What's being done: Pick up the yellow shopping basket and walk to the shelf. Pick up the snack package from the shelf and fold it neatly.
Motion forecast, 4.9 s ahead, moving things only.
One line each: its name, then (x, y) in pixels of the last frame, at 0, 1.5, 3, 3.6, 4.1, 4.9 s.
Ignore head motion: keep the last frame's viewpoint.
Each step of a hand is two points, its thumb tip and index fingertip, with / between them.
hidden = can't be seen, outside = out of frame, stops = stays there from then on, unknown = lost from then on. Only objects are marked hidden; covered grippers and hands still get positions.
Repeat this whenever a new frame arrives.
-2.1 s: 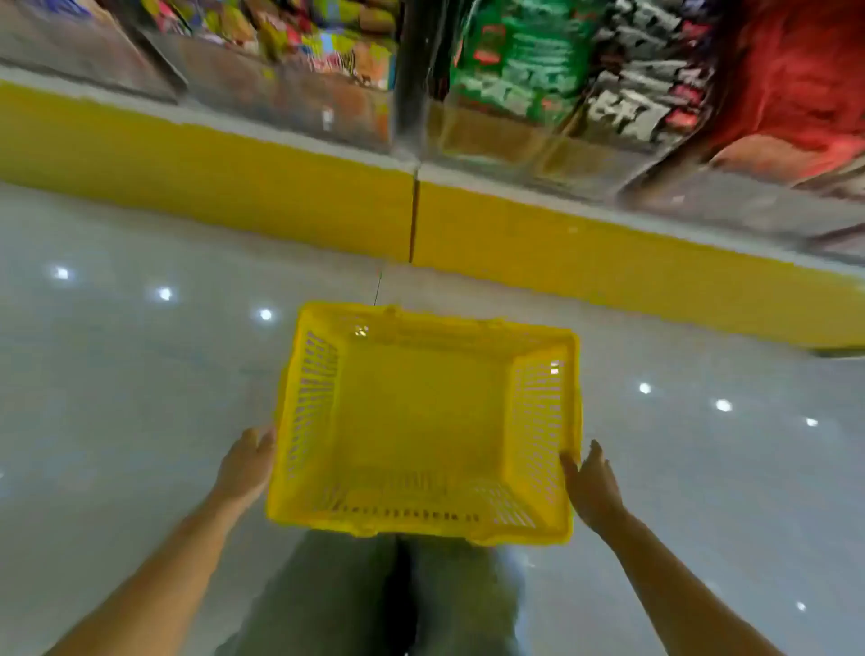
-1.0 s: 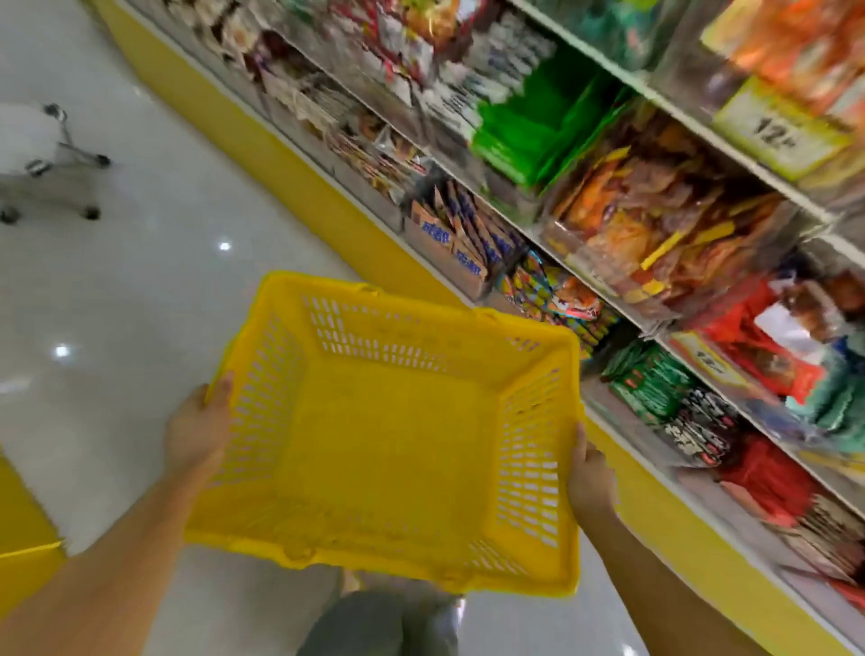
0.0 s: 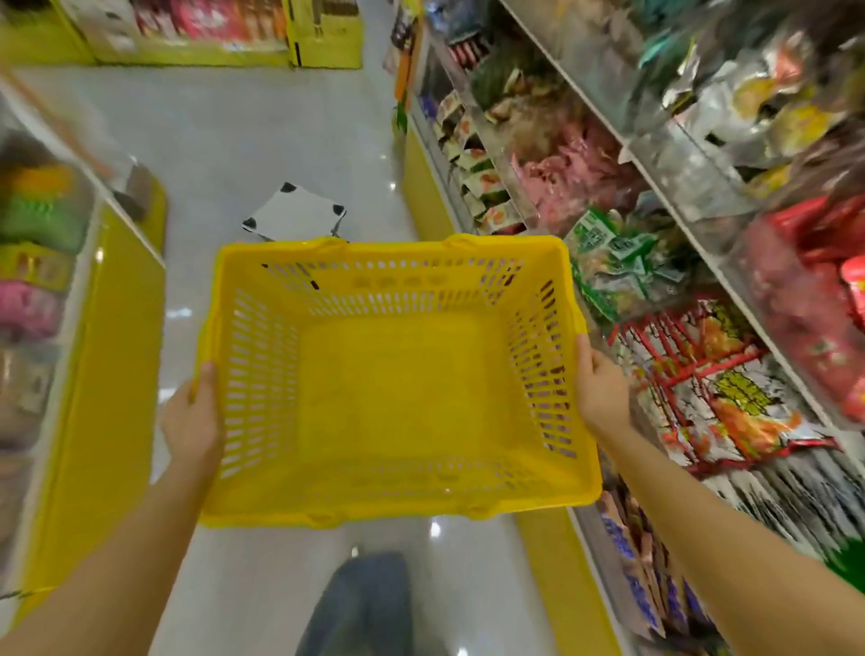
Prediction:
yellow shopping basket: (399, 381) (301, 57) (344, 75) (343, 136) (351, 167) (352, 177)
left hand: (201, 365)/(220, 393) (191, 38)/(200, 67) (309, 24)/(305, 41) (309, 96)/(306, 108) (315, 135)/(315, 143) (320, 149)/(323, 149)
right hand: (579, 336)/(585, 379) (396, 26)/(397, 51) (404, 99)/(396, 120) (386, 159)/(382, 173) (393, 181)/(392, 196) (384, 191)/(397, 192)

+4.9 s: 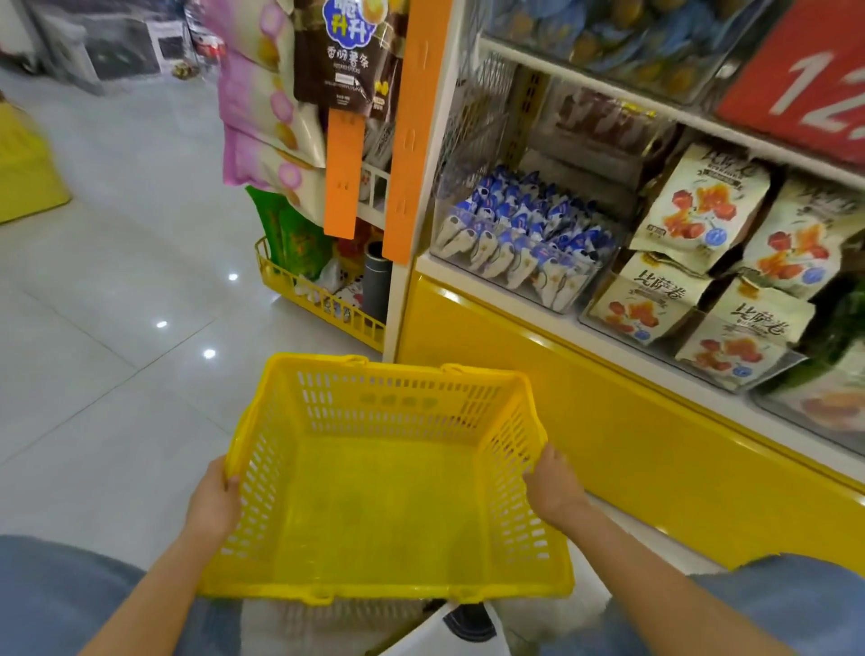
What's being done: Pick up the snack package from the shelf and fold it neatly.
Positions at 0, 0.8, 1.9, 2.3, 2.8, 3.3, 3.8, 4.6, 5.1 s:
yellow shopping basket: (389, 484) (409, 429) stops
blue and white cookie packet: hidden (565, 282) (544, 236) (495, 315) (451, 305) (468, 330) (433, 347) (423, 303) (419, 317)
left hand: (231, 480)/(226, 466) (514, 220)/(515, 213) (546, 227)/(544, 215) (501, 304)/(495, 288) (455, 272)/(454, 280) (448, 311)/(449, 310) (429, 316)/(434, 321) (416, 306)/(417, 297) (403, 315)/(404, 291)
right hand: (529, 468)/(546, 445) (566, 249)/(567, 250) (572, 218)/(562, 210) (506, 277)/(505, 290) (457, 275)/(460, 278) (477, 359)/(480, 328) (422, 319)/(430, 318) (421, 306)/(436, 287) (425, 309)/(422, 310)

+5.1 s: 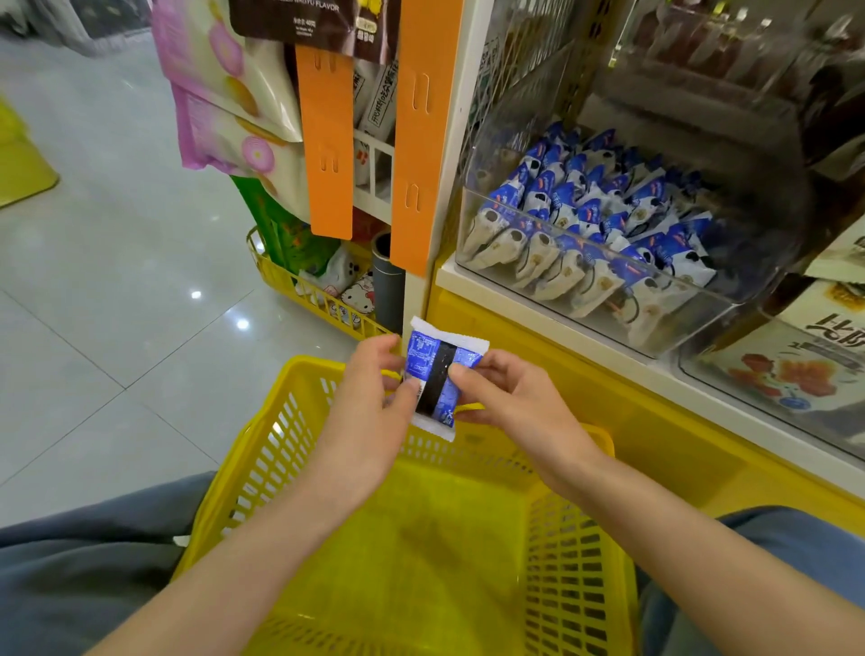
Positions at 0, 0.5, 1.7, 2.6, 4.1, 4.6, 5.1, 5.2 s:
blue and white cookie packet: (438, 377) (438, 385) (441, 389) (441, 398) (458, 334) (442, 321) (530, 348) (544, 341)
blue and white cookie packet: hidden hidden hidden hidden (662, 234) (495, 376) (481, 415) (481, 403)
left hand: (413, 374)/(414, 337) (438, 386)/(424, 360) (413, 391)/(432, 363) (422, 354)/(443, 360) (460, 315)/(454, 308) (440, 304)/(464, 311) (531, 408)/(523, 334) (524, 388)/(517, 326)
right hand: (447, 369)/(443, 364) (444, 375)/(463, 382) (441, 383)/(448, 338) (418, 424)/(437, 363) (660, 198)/(671, 202) (509, 327)/(511, 333) (505, 324)/(493, 321) (528, 310)/(513, 312)

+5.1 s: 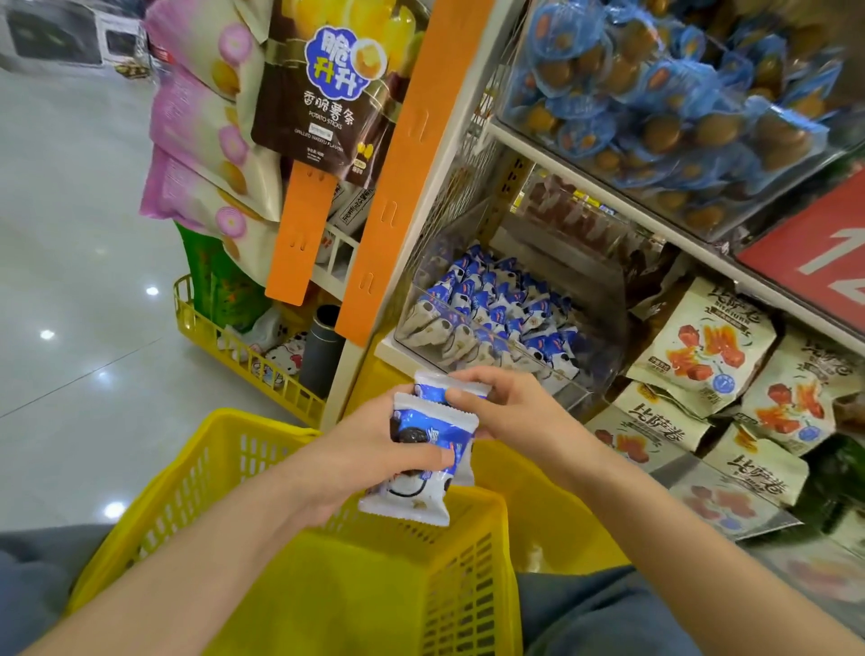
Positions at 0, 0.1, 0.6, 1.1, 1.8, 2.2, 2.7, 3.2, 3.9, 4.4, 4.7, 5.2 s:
blue and white cookie packet: (456, 410) (466, 406) (558, 363) (542, 385) stops
blue and white cookie packet: (419, 459) (419, 449) (394, 438) (405, 422) (406, 433) (400, 451) (422, 406) (417, 449) (430, 433) (396, 407) (410, 421) (423, 441)
left hand: (458, 452)/(454, 397) (454, 437)/(449, 391) (416, 397)/(413, 389) (421, 378)/(414, 370) (423, 415)/(424, 391) (402, 401)/(410, 418) (420, 424)/(413, 407) (408, 421)/(418, 415) (405, 405)/(394, 424) (394, 391)/(412, 398) (407, 418)/(416, 403) (410, 437)/(426, 397)
right hand: (442, 389)/(432, 386) (459, 380)/(448, 380) (551, 333)/(558, 326) (531, 351)/(552, 362) (422, 387)/(420, 400) (407, 418)/(413, 422) (451, 387)/(451, 389) (410, 428)/(409, 391) (436, 404)/(434, 404) (411, 443)/(405, 436) (426, 409)/(425, 395) (429, 408)/(423, 397)

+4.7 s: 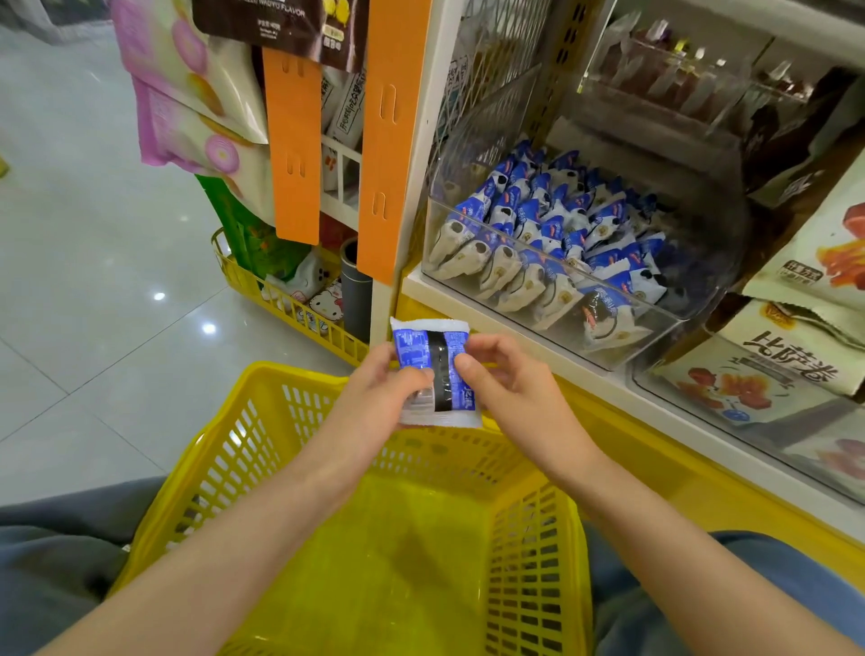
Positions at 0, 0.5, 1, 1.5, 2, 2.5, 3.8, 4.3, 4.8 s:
blue and white cookie packet: (435, 372) (449, 396) (435, 384) (429, 390) (445, 393) (424, 369) (422, 393) (441, 380) (422, 375)
left hand: (431, 368)/(441, 350) (435, 392)/(448, 344) (432, 373)/(415, 339) (434, 394)/(417, 389) (444, 411)/(435, 404) (416, 373)/(401, 349) (403, 365)/(415, 351) (419, 379)/(434, 335) (396, 334)/(428, 341)
right hand: (454, 357)/(453, 339) (456, 356)/(447, 342) (444, 368)/(449, 343) (433, 379)/(413, 354) (438, 355)/(424, 378) (452, 354)/(443, 357) (405, 396)/(411, 351) (435, 378)/(436, 337) (424, 377)/(437, 322)

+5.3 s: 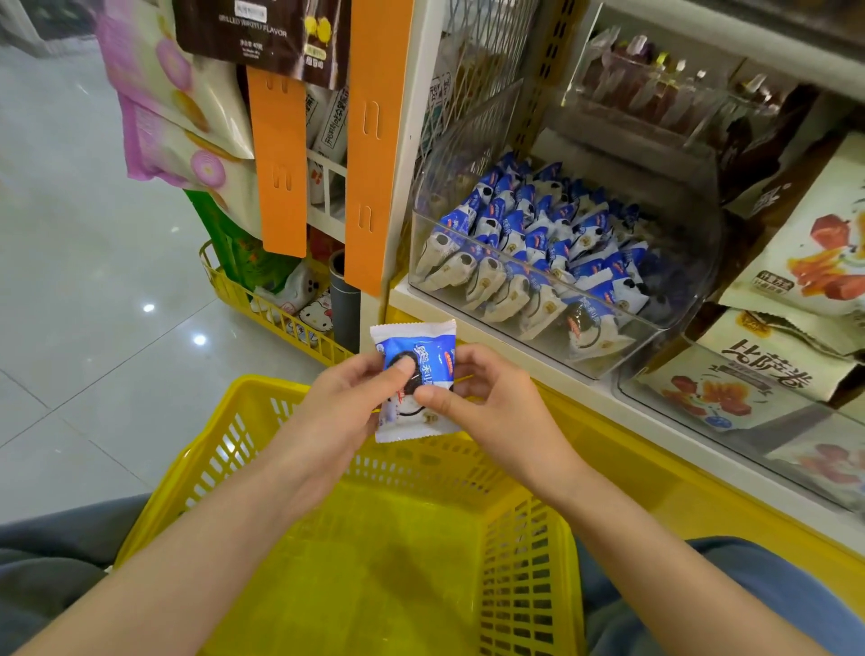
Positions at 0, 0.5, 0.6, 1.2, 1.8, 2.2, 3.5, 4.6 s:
blue and white cookie packet: (415, 380) (427, 350) (425, 345) (406, 344) (456, 326) (600, 200) (577, 310) (566, 316)
blue and white cookie packet: hidden (544, 306) (543, 305) (528, 243) (404, 393) (395, 372) (423, 374) (424, 423)
left hand: (417, 364)/(426, 362) (423, 343)/(428, 329) (421, 337)/(425, 325) (398, 327)/(411, 341) (447, 362)/(463, 347) (430, 340)/(434, 338) (444, 351)/(442, 343) (415, 357)/(422, 391)
right hand: (410, 390)/(426, 357) (554, 245)/(550, 260) (534, 263)/(555, 292) (546, 221)/(530, 212) (451, 325)/(443, 314) (603, 164)/(617, 187) (558, 246)/(561, 245) (423, 386)/(426, 388)

